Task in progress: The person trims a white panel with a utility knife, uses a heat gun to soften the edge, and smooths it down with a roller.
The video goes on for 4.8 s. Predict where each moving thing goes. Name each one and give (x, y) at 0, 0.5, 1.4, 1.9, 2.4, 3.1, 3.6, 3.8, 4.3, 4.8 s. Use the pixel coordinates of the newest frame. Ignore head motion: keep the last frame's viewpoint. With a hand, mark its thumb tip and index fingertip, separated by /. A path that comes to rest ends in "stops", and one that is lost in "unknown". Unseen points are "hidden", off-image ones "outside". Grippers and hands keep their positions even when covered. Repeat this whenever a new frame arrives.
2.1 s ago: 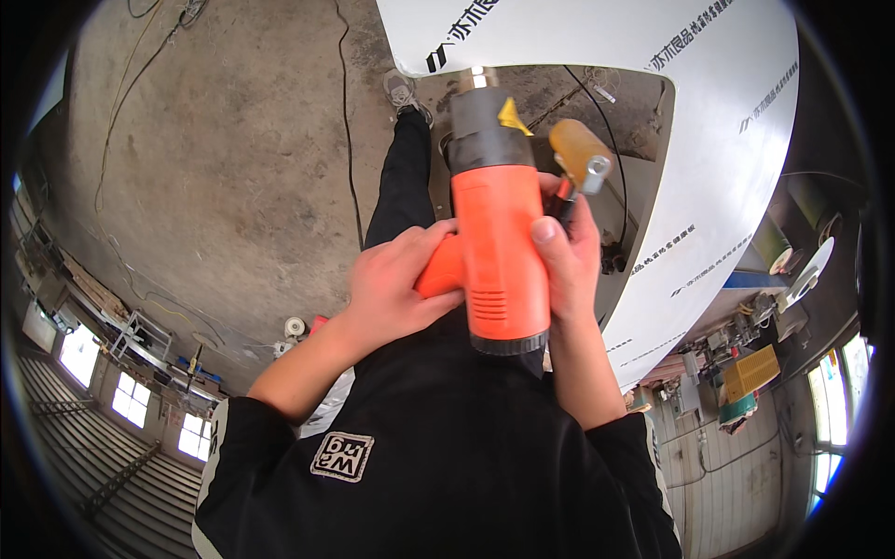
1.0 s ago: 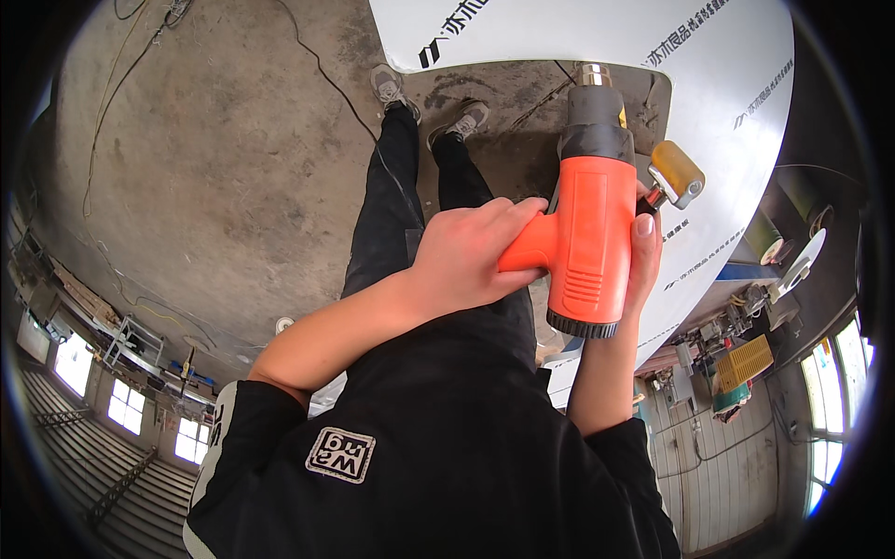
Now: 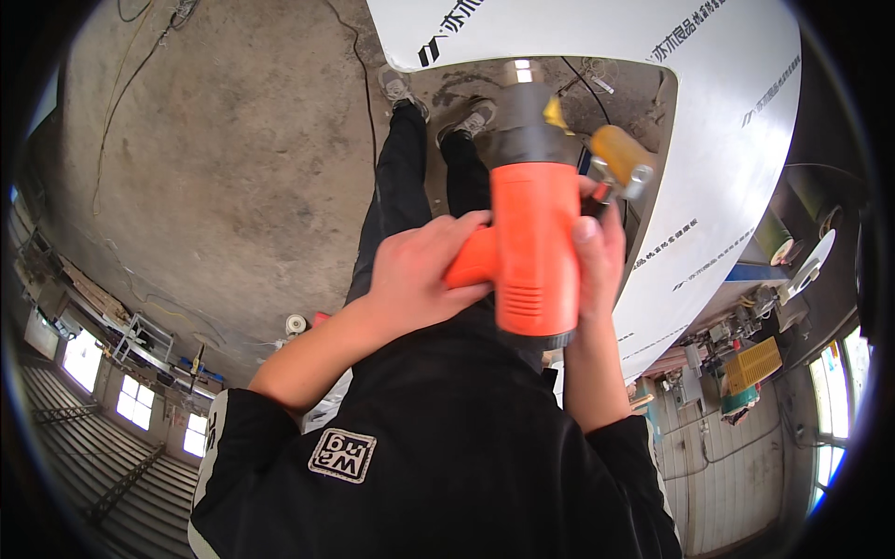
orange heat gun: (533, 218) (579, 211) (595, 208) (495, 224) (528, 218) (536, 204) hidden hidden hidden hidden
yellow rubber hand roller: (618, 170) (664, 175) (678, 181) (579, 170) (616, 175) (635, 187) (498, 108) (451, 93) (433, 91) (416, 93)
left hand: (485, 281)/(488, 214) (513, 272)/(524, 204) (524, 266)/(540, 200) (458, 284)/(455, 219) (476, 277)/(483, 210) (458, 249)/(480, 184) unknown
right hand: (579, 217)/(567, 178) (631, 212)/(606, 178) (642, 218)/(615, 181) (538, 224)/(534, 181) (576, 222)/(566, 179) (599, 216)/(582, 178) (482, 138)/(476, 118) (443, 126)/(436, 105) (432, 118)/(417, 99) (422, 121)/(414, 103)

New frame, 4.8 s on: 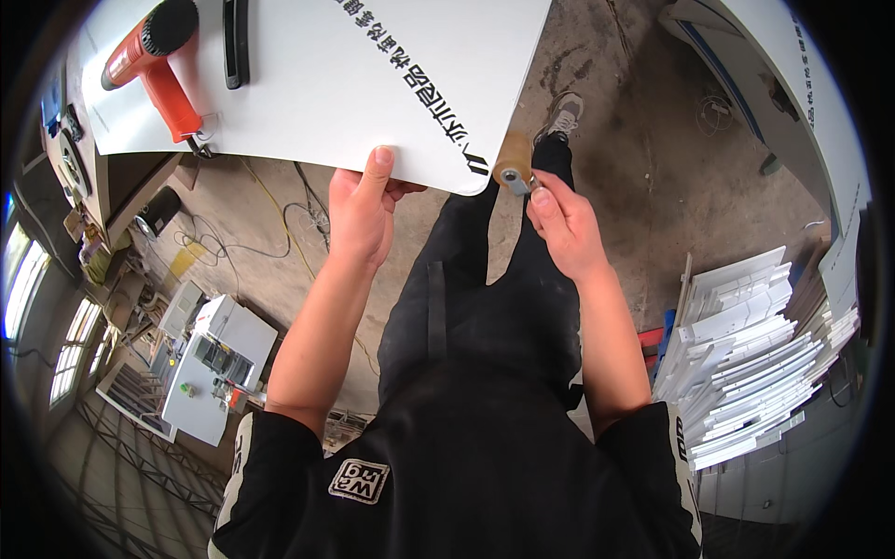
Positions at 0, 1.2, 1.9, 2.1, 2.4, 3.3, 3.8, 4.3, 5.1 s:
yellow rubber hand roller: (515, 170) (529, 137) (562, 62) (534, 127) (540, 117) outside (584, 11) (566, 65) (560, 38)
right hand: (539, 189)/(523, 174) (547, 162)/(528, 171) (569, 111)/(547, 126) (559, 145)/(541, 158) (563, 133)/(544, 147) (607, 37)/(586, 59) (595, 67)/(573, 88) (576, 107)/(559, 122) (567, 93)/(552, 113)

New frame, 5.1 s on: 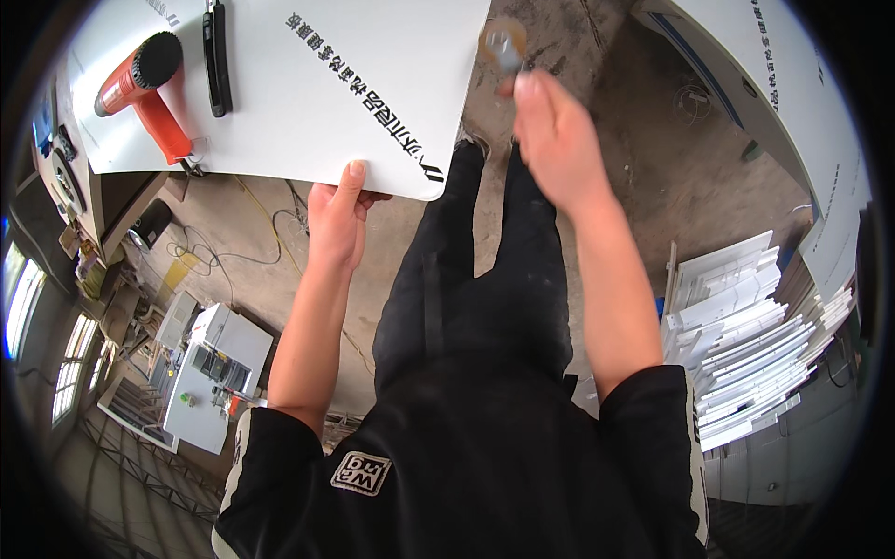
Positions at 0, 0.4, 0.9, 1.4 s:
yellow rubber hand roller: (505, 50) (502, 20) (503, 72) (526, 154)
right hand: (512, 103)/(503, 121) (516, 84)/(514, 102) (509, 119)/(507, 127) (457, 181)/(479, 166)

